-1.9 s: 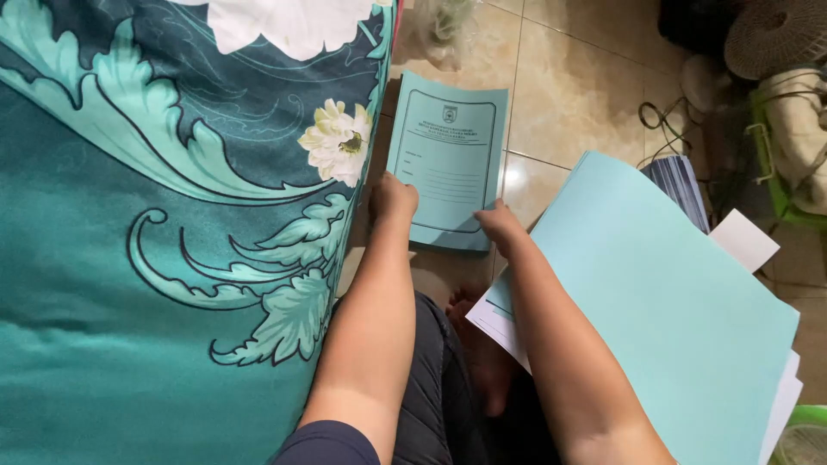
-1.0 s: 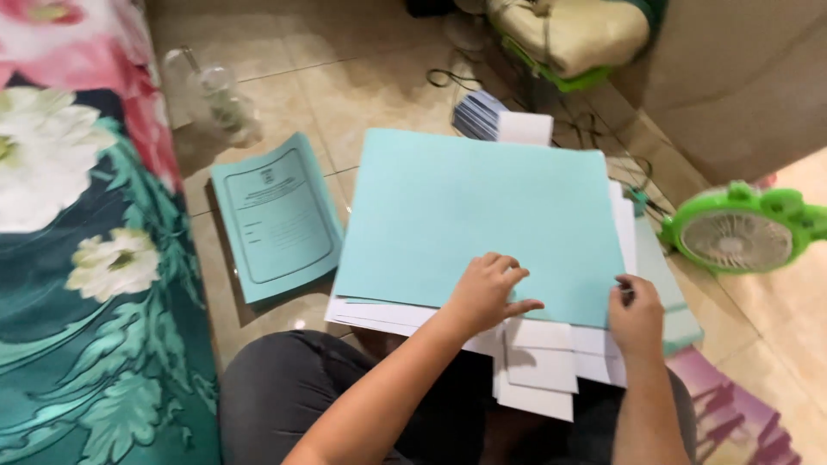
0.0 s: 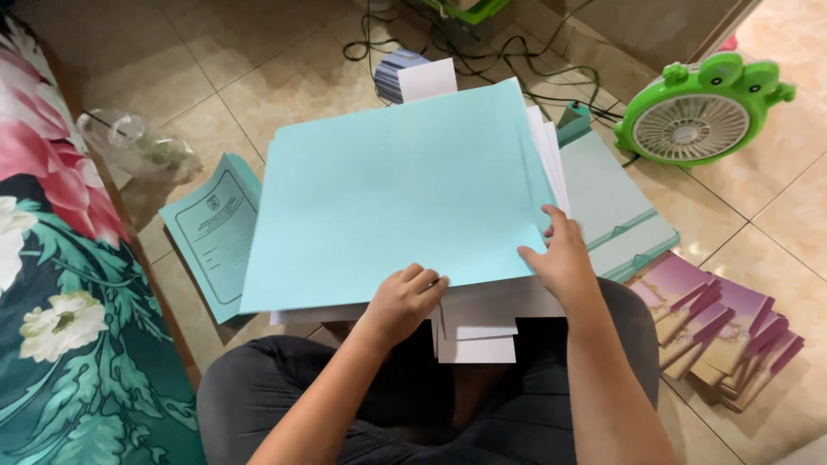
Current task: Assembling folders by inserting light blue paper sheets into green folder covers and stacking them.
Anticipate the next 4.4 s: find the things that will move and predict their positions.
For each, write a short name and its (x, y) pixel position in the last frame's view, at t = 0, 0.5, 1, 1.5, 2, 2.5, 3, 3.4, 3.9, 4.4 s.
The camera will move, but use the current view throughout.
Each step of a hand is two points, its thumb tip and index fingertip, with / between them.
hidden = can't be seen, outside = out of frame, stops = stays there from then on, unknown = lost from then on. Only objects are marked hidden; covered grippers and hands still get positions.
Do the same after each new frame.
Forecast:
light blue-green printed folder: (398, 203) (343, 232) (325, 230) (335, 229) (319, 233) (326, 238) (340, 235) (429, 186) (426, 216) (390, 219)
left hand: (443, 285)/(445, 283) (452, 226)/(447, 213) (452, 227)/(444, 190) (439, 222)/(431, 186) (438, 217)/(435, 184) (445, 230)/(430, 193) (480, 183)/(456, 181) (403, 170)/(406, 150) (357, 229)/(349, 218) (372, 235)/(348, 209)
right hand: (522, 251)/(548, 211) (473, 267)/(477, 233) (462, 255)/(458, 225) (433, 146)/(427, 120) (469, 281)/(465, 246) (467, 255)/(486, 250) (480, 245)/(473, 223) (525, 225)/(515, 217) (457, 259)/(473, 220) (440, 248)/(444, 217)

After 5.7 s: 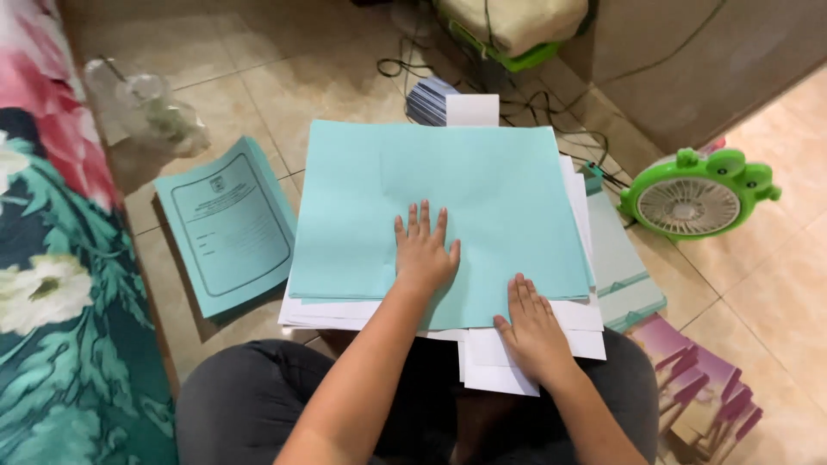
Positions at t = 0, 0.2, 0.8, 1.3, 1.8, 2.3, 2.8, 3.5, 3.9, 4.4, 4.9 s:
light blue-green printed folder: (450, 239) (442, 237) (456, 236) (413, 181) (207, 106) (262, 214) (247, 220) (220, 228) stops
light blue-green printed folder: hidden hidden hidden (402, 213) (402, 213) (402, 213) (402, 213) (402, 213) (449, 219) (470, 217) (480, 220)
left hand: (455, 242)/(441, 213) (468, 300)/(458, 258) (481, 324)/(461, 269) (408, 255)/(402, 220) (135, 225)/(95, 212) (235, 272)/(236, 270) (236, 275)/(233, 275) (327, 227)/(330, 205) (486, 316)/(477, 275) (493, 309)/(487, 269) (498, 305)/(489, 267)
right hand: (496, 317)/(513, 284) (490, 297)/(513, 273) (509, 282)/(539, 262) (514, 227)/(507, 211) (304, 177)/(308, 147) (323, 227)/(321, 201) (299, 235)/(305, 215) (424, 233)/(416, 219) (598, 276)/(596, 272) (604, 284)/(600, 279) (589, 284)/(592, 272)

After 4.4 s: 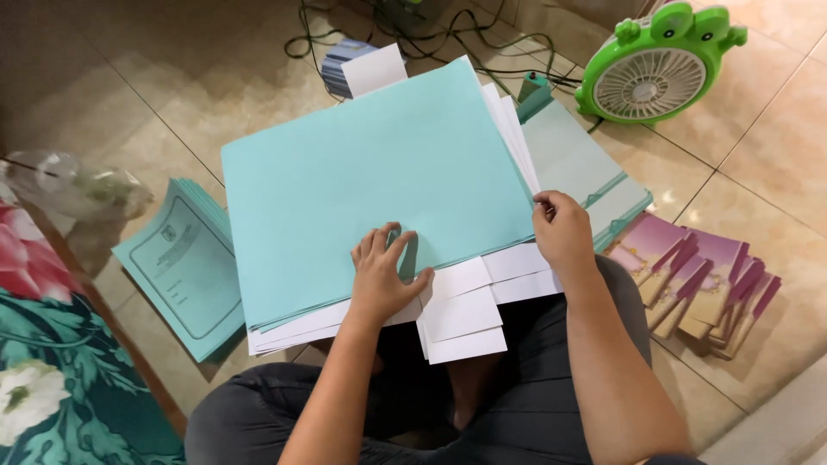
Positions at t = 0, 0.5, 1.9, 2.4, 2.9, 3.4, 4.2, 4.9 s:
light blue-green printed folder: (375, 191) (383, 191) (347, 202) (308, 250) (289, 245) (301, 243) (298, 248) (296, 253)
left hand: (431, 273)/(415, 234) (436, 266)/(418, 232) (422, 224)/(414, 212) (411, 207)/(409, 190) (411, 213)/(398, 180) (405, 217)/(389, 181) (402, 207)/(401, 178) (413, 216)/(399, 184)
right hand: (540, 210)/(536, 205) (522, 216)/(525, 201) (485, 237)/(482, 212) (432, 276)/(436, 228) (431, 268)/(428, 233) (382, 145)/(374, 115) (434, 233)/(424, 202) (436, 248)/(458, 238)

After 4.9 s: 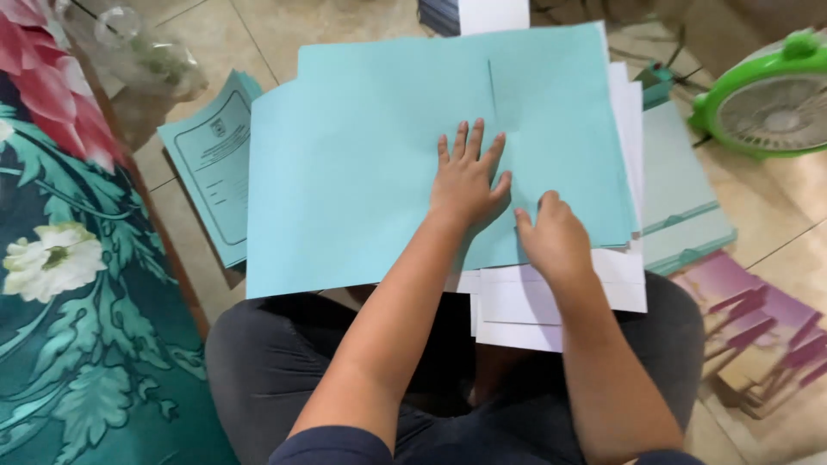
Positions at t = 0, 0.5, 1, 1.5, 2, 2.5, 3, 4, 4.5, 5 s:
light blue-green printed folder: (375, 178) (392, 178) (509, 156) (434, 168) (413, 169) (419, 167) (420, 167) (415, 169) (414, 171) (431, 163)
left hand: (508, 176)/(501, 138) (521, 166)/(513, 154) (477, 163)/(465, 162) (372, 185)/(353, 158) (394, 185)/(376, 157) (385, 184)/(370, 155) (396, 184)/(372, 151) (393, 121)/(378, 94) (452, 233)/(429, 190) (453, 274)/(442, 219)
right hand: (518, 216)/(542, 213) (527, 223)/(533, 215) (619, 187)/(612, 196) (469, 248)/(494, 201) (460, 219)/(477, 178) (431, 93)/(448, 60) (478, 257)/(498, 212) (474, 202)/(486, 168) (470, 208)/(486, 175) (502, 176)/(525, 168)

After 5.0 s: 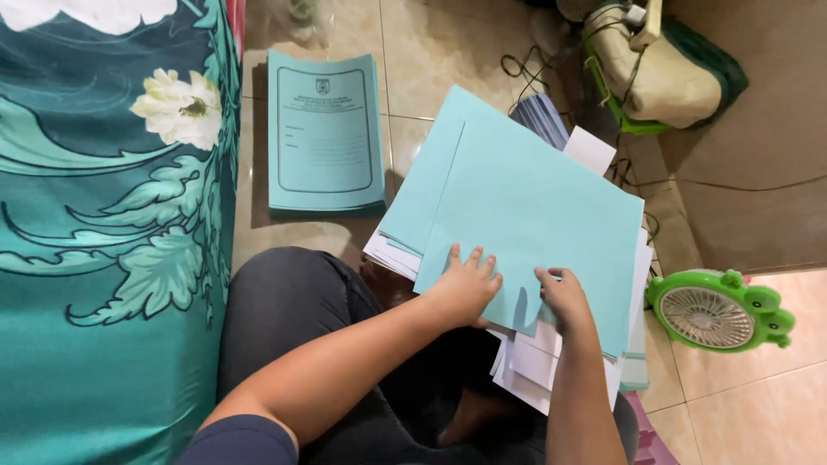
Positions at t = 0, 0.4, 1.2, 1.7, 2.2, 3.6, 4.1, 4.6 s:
light blue-green printed folder: (498, 226) (502, 217) (438, 125) (327, 105) (333, 121) (331, 124) (333, 125) (325, 125)
left hand: (480, 326)/(496, 276) (492, 277)/(497, 266) (416, 193)/(413, 194) (335, 176)/(330, 181) (326, 189)/(296, 200) (311, 166)/(284, 160) (308, 165)/(282, 158) (423, 160)/(425, 151)
right hand: (538, 269)/(552, 273) (579, 272)/(560, 270) (479, 195)/(488, 186) (395, 165)/(400, 140) (390, 171)/(399, 165) (383, 198)/(393, 190) (369, 181)/(397, 163) (504, 220)/(520, 191)

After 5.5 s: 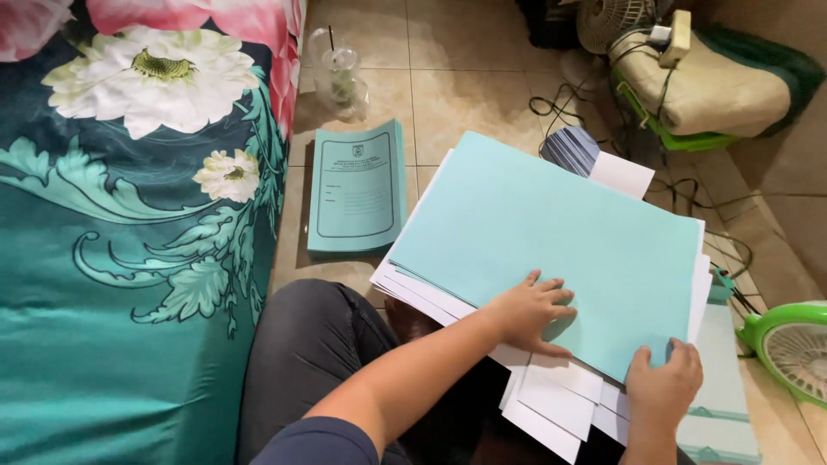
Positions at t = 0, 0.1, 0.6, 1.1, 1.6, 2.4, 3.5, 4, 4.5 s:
light blue-green folder sheet: (549, 252) (549, 250) (546, 250) (558, 254) (552, 258) (555, 255) (551, 243) (534, 259) (498, 239)
left hand: (565, 359)/(569, 314) (566, 352)/(557, 322) (558, 337)/(572, 335) (556, 340)/(571, 335) (558, 343)/(569, 340) (566, 355)/(561, 342) (577, 322)/(577, 324) (566, 356)/(565, 338) (604, 302)/(628, 275)
right hand: (648, 352)/(673, 343) (660, 357)/(681, 348) (667, 362)/(677, 368) (677, 366)/(698, 351) (667, 370)/(683, 353) (656, 362)/(681, 355) (668, 359)/(686, 351) (631, 362)/(656, 340) (562, 350)/(576, 323)

